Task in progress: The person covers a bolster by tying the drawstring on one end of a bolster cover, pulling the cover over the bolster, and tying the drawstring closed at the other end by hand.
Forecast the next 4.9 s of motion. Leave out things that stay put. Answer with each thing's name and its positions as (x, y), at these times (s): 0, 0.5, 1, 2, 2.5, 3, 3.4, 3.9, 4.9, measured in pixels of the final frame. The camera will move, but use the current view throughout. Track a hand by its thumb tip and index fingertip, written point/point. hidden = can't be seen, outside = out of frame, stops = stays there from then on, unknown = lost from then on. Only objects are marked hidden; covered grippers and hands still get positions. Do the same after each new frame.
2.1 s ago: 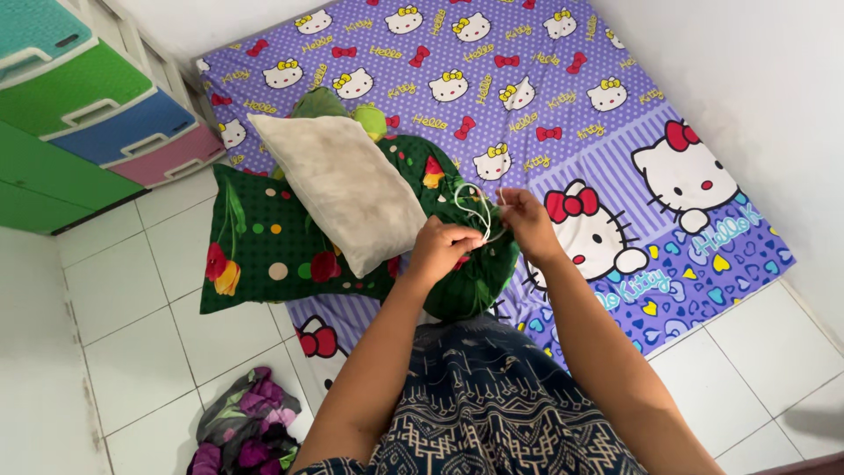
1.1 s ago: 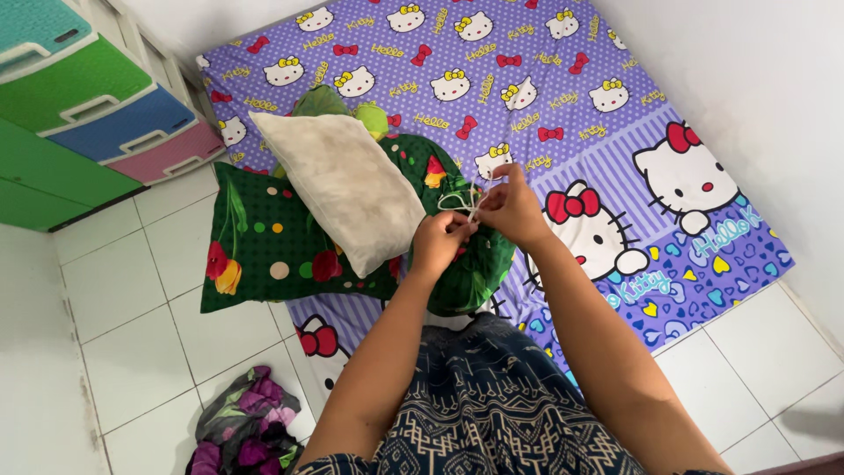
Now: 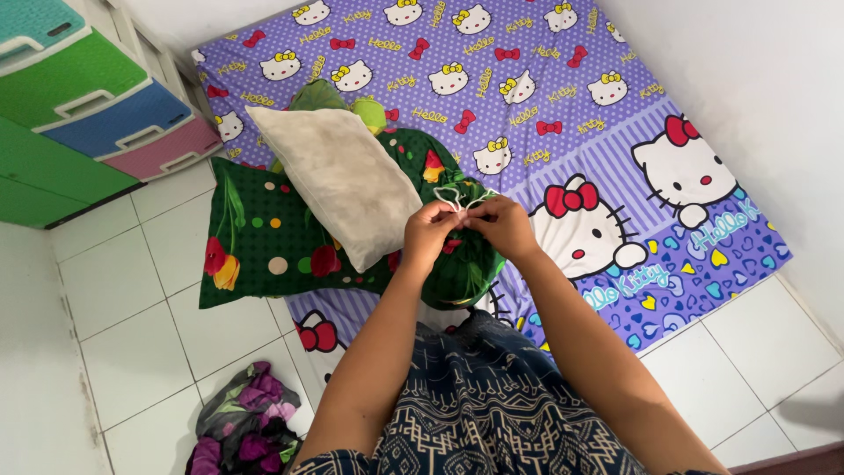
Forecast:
left hand: (461, 214)/(459, 214) (456, 210)/(456, 210) (451, 209)/(451, 210) (458, 216)/(457, 218) (466, 210)/(464, 213) (454, 203)/(448, 210) (450, 202)/(447, 210) (450, 197)/(457, 199) (471, 218)/(467, 205)
right hand: (469, 222)/(470, 213) (465, 223)/(466, 216) (460, 226)/(467, 223) (470, 217)/(472, 214) (473, 222)/(474, 214) (490, 230)/(496, 233) (491, 234)/(499, 236) (493, 217)/(490, 215) (489, 205)/(476, 201)

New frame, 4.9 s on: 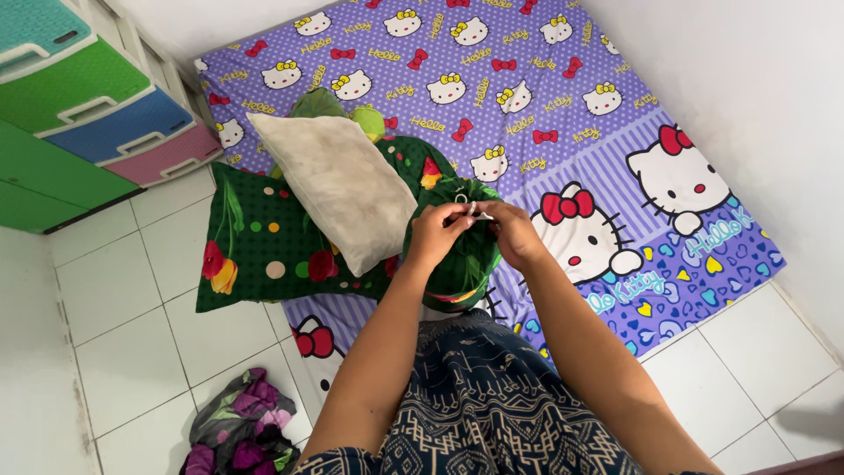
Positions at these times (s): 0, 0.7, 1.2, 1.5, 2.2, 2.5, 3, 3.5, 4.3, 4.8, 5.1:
bolster in green floral drawstring cover: (459, 255) (459, 256) (461, 255) (460, 255) (461, 259) (461, 256) (458, 255) (454, 259) (452, 270) (452, 278) (445, 283)
left hand: (471, 220)/(467, 208) (465, 217)/(464, 214) (464, 218)/(462, 213) (459, 214)/(455, 208) (459, 221)/(461, 218) (463, 213)/(462, 211) (458, 209)/(453, 214) (449, 210)/(442, 215) (451, 228)/(451, 227) (449, 235)/(447, 230) (446, 252)/(441, 247)
right hand: (489, 208)/(476, 204) (483, 205)/(473, 213) (471, 224)/(466, 199) (465, 223)/(476, 200) (473, 220)/(487, 209) (474, 221)/(476, 215) (478, 223)/(483, 219) (485, 233)/(490, 233) (478, 248)/(485, 243) (471, 260)/(479, 253) (471, 260)/(478, 256)

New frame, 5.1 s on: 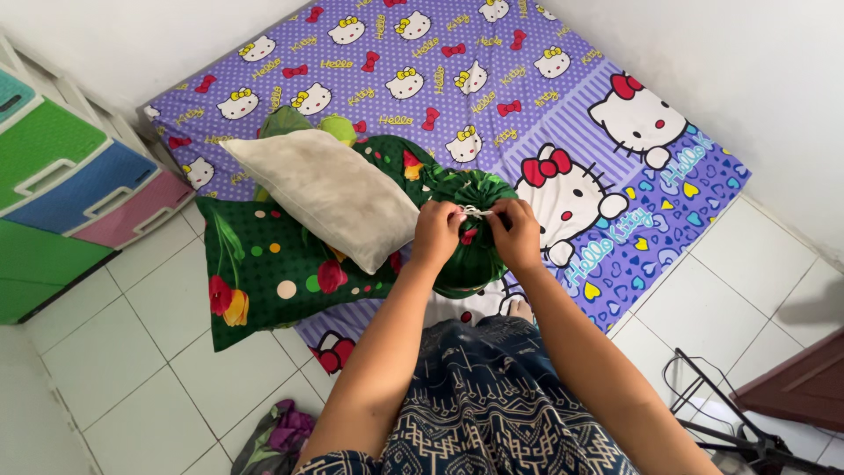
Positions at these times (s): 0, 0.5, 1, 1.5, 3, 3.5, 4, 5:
bolster in green floral drawstring cover: (470, 244) (462, 240) (452, 214) (464, 207) (497, 287) (502, 285) (502, 276) (499, 225)
left hand: (464, 215)/(457, 211) (468, 251)/(452, 219) (470, 244)/(450, 190) (468, 245)/(452, 216) (495, 299)/(492, 289) (503, 308)/(495, 292) (497, 299)/(479, 281) (494, 293)/(496, 274)
right hand: (490, 216)/(496, 210) (494, 210)/(497, 209) (445, 220)/(479, 177) (463, 223)/(474, 199) (490, 261)/(495, 245) (518, 259)/(520, 261) (518, 257)/(522, 263) (510, 257)/(516, 242)

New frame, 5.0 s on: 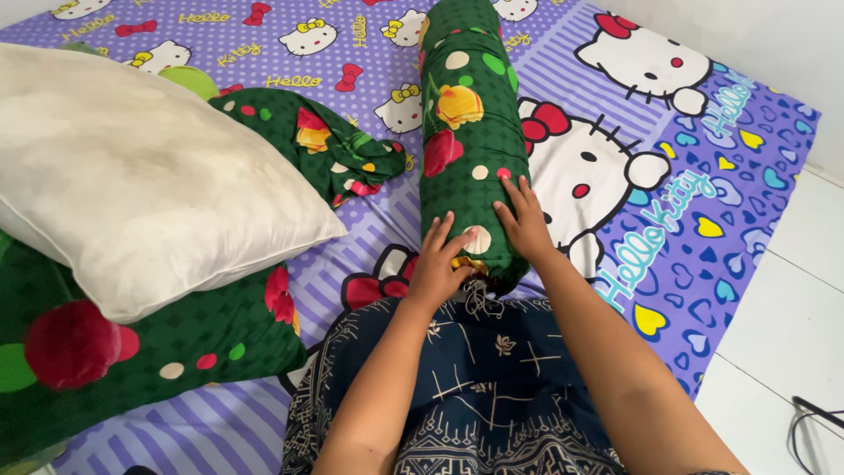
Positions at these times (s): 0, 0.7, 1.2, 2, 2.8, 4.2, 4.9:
bolster in green floral drawstring cover: (472, 135) (474, 144) (484, 213) (481, 200) (481, 200) (488, 215) (516, 233)
left hand: (477, 273)/(477, 229) (464, 232)/(476, 222) (539, 357)/(547, 350) (472, 188)/(464, 164) (492, 189)/(485, 174) (486, 212)/(485, 207) (489, 213)/(488, 208)
right hand: (497, 205)/(505, 177) (516, 209)/(515, 189) (492, 190)/(496, 183) (489, 179)/(491, 170) (506, 184)/(509, 173) (497, 210)/(506, 215) (546, 205)/(551, 215)

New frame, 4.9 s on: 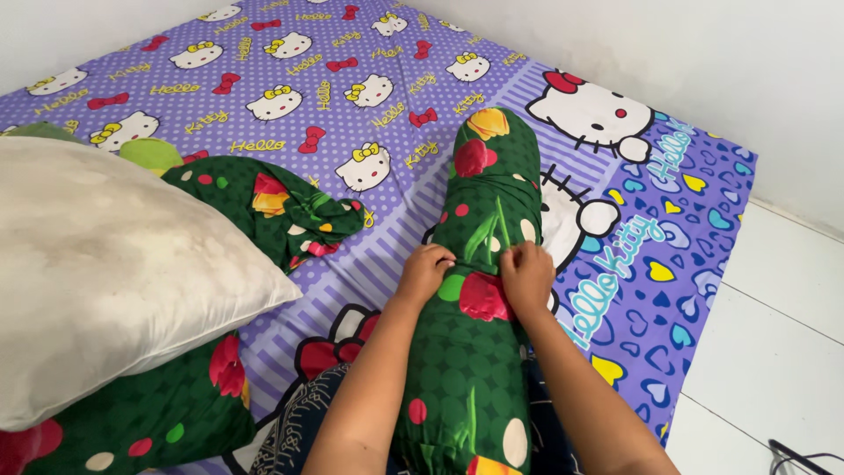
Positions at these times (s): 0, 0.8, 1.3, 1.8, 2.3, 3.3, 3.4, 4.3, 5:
bolster in green floral drawstring cover: (481, 280) (423, 257) (403, 298) (405, 286) (417, 290) (450, 290) (458, 288) (462, 287) (438, 272)
left hand: (453, 261)/(452, 256) (472, 201)/(463, 197) (439, 274)/(426, 274) (452, 272)/(439, 271) (395, 259)/(385, 244) (444, 268)/(441, 268) (440, 257)/(437, 251) (413, 238)/(407, 245) (432, 227)/(427, 227)
right hand: (508, 251)/(515, 259) (461, 203)/(460, 180) (381, 245)/(380, 211) (404, 234)/(418, 215) (416, 233)/(417, 219) (460, 238)/(470, 247) (464, 238)/(483, 250) (443, 259)/(456, 230) (440, 221)/(438, 215)

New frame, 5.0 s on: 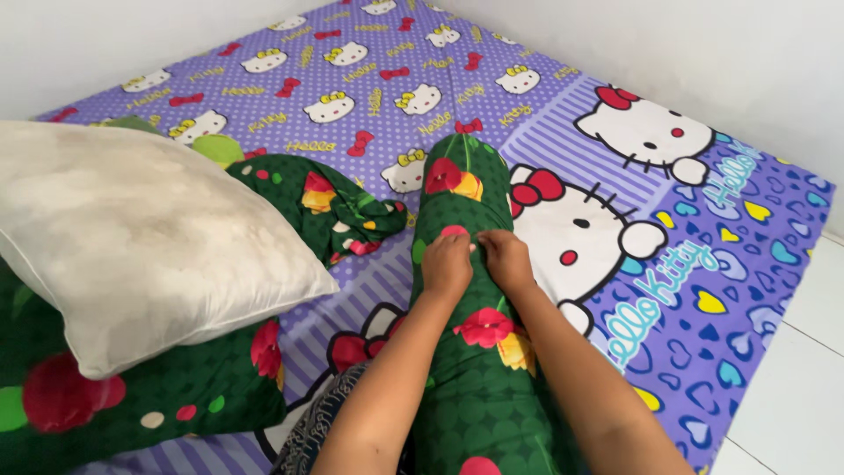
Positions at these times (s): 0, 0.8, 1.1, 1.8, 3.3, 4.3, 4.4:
bolster in green floral drawstring cover: (475, 293) (474, 295) (470, 293) (464, 328) (468, 310) (450, 297) (445, 297)
left hand: (472, 246)/(466, 246) (477, 258)/(467, 263) (482, 269)/(468, 280) (464, 325)/(453, 336) (427, 277)/(428, 266) (474, 243)/(478, 242) (468, 237)/(470, 237)
right hand: (480, 240)/(479, 234) (475, 263)/(476, 264) (480, 275)/(483, 274) (479, 345)/(488, 325) (493, 269)/(504, 280) (486, 246)/(477, 236) (474, 237)/(468, 230)

